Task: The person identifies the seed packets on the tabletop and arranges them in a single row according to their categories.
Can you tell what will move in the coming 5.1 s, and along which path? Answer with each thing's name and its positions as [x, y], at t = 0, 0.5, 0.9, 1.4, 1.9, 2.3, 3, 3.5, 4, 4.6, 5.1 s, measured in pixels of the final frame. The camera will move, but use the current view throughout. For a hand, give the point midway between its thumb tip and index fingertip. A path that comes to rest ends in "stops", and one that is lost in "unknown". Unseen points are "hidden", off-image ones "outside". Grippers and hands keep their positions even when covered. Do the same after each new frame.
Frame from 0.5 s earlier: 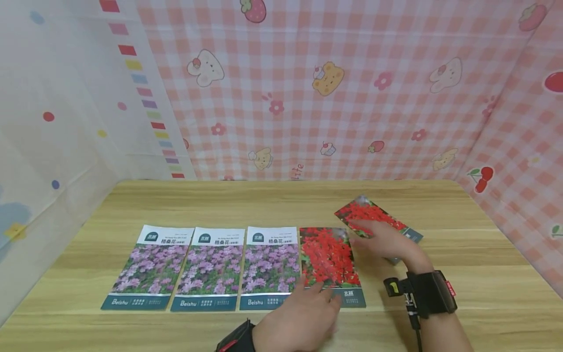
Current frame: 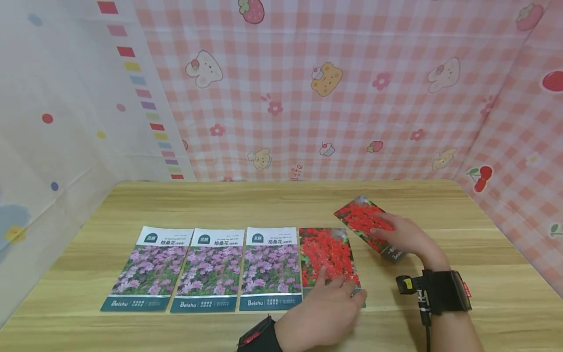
red flower seed packet: [376, 228] [376, 228] [377, 229] [376, 229] [378, 228] [381, 229] [382, 225] [357, 226] [354, 231] [357, 230] [364, 233]
left hand: [357, 300] [356, 303] [352, 307] [349, 312] [349, 313] [349, 314] [346, 288] [341, 270] [338, 254] stops
right hand: [367, 220] [401, 225] [401, 229] [400, 232] [399, 237] [405, 240] [408, 230] [391, 226] [381, 231] [379, 236] [381, 235]

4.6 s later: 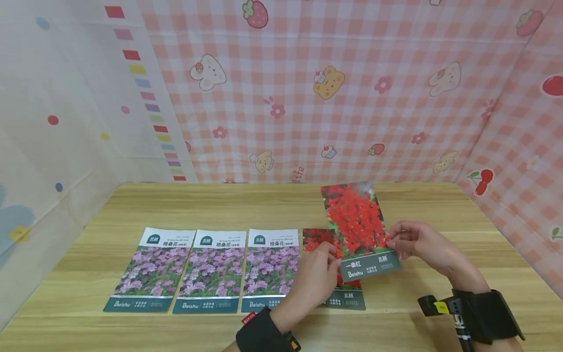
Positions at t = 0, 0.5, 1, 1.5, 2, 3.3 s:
red flower seed packet: [359, 232] [366, 234] [376, 235] [391, 249] [388, 262] [386, 265]
left hand: [336, 254] [337, 256] [344, 259] [369, 294] [369, 323] [369, 327]
right hand: [381, 238] [382, 237] [390, 237] [404, 254] [403, 263] [403, 266]

